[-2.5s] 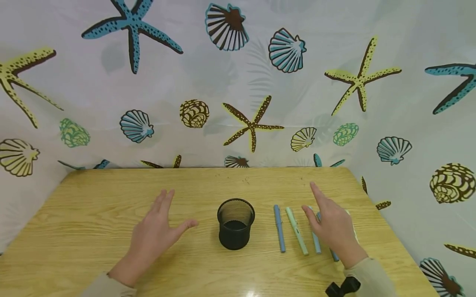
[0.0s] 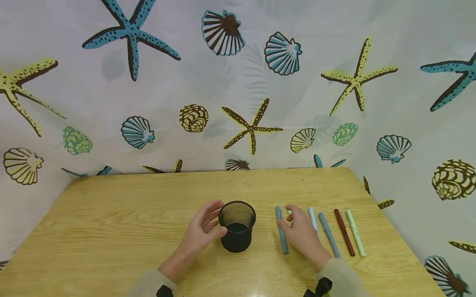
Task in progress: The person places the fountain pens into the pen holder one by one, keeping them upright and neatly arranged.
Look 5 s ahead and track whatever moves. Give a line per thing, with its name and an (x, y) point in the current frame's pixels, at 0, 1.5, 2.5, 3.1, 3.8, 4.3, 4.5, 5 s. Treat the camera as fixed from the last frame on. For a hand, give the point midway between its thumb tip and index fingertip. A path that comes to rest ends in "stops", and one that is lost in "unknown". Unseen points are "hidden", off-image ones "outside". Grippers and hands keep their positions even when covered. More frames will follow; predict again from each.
blue fountain pen: (282, 230) (281, 230) (279, 223) (275, 217) (272, 205) (270, 194) (266, 191) (254, 191)
right hand: (265, 207) (263, 215) (261, 207) (257, 201) (255, 193) (255, 182) (252, 181) (241, 180)

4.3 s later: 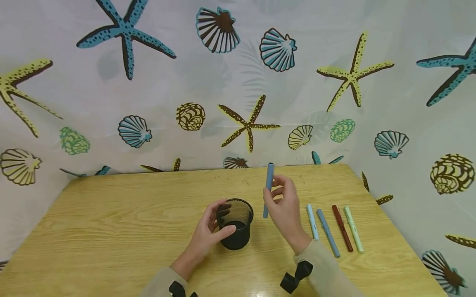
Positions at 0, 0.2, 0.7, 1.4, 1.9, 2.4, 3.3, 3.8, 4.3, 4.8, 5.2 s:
blue fountain pen: (268, 191) (264, 188) (251, 188) (236, 205) (235, 211) (232, 220) stops
right hand: (252, 179) (249, 178) (238, 177) (222, 191) (222, 194) (227, 190) (242, 188) (252, 187) (257, 187) (263, 188) (268, 192)

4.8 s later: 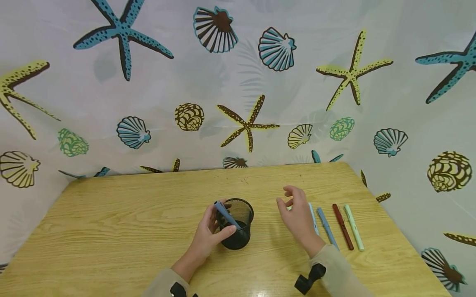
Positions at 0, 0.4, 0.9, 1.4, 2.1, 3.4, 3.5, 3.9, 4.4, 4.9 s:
pale green fountain pen: (299, 226) (299, 226) (299, 226) (299, 226) (298, 226) (296, 223) (296, 222) (294, 221) (292, 220) (287, 216)
right hand: (263, 189) (268, 192) (271, 195) (273, 201) (275, 207) (272, 203) (272, 202) (270, 200) (268, 198) (264, 195)

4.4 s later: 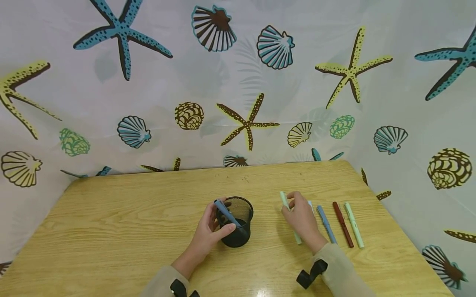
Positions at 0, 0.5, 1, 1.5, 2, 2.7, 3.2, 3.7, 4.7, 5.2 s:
pale green fountain pen: (291, 218) (285, 214) (280, 206) (274, 199) (271, 193) (260, 189) (253, 193) (250, 201) (243, 213) (236, 211)
right hand: (267, 196) (264, 193) (260, 187) (258, 183) (257, 179) (249, 176) (242, 180) (239, 186) (238, 190) (244, 191)

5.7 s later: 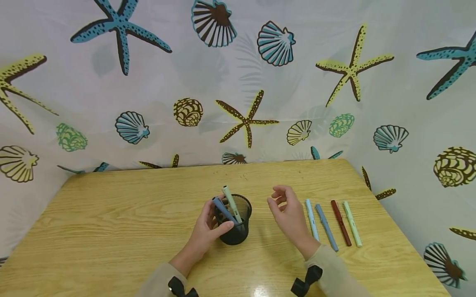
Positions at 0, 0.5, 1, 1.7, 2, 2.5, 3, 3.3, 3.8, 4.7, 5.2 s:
light blue fountain pen: (312, 221) (312, 221) (312, 221) (312, 221) (312, 221) (312, 221) (312, 222) (312, 221) (311, 219) (306, 214) (299, 209)
right hand: (254, 190) (262, 190) (274, 190) (284, 194) (286, 194) (287, 199) (287, 204) (287, 206) (286, 201) (281, 195) (274, 190)

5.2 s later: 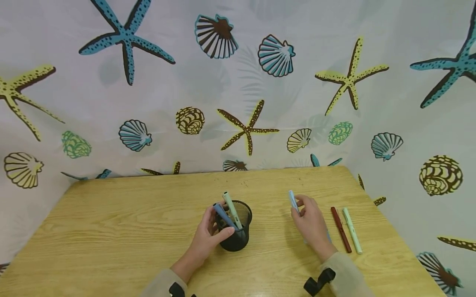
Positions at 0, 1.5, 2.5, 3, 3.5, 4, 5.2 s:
light blue fountain pen: (299, 216) (279, 205) (261, 191) (251, 193) (247, 203) (237, 216) (237, 216)
right hand: (275, 197) (262, 186) (250, 177) (241, 178) (236, 186) (235, 190) (249, 188)

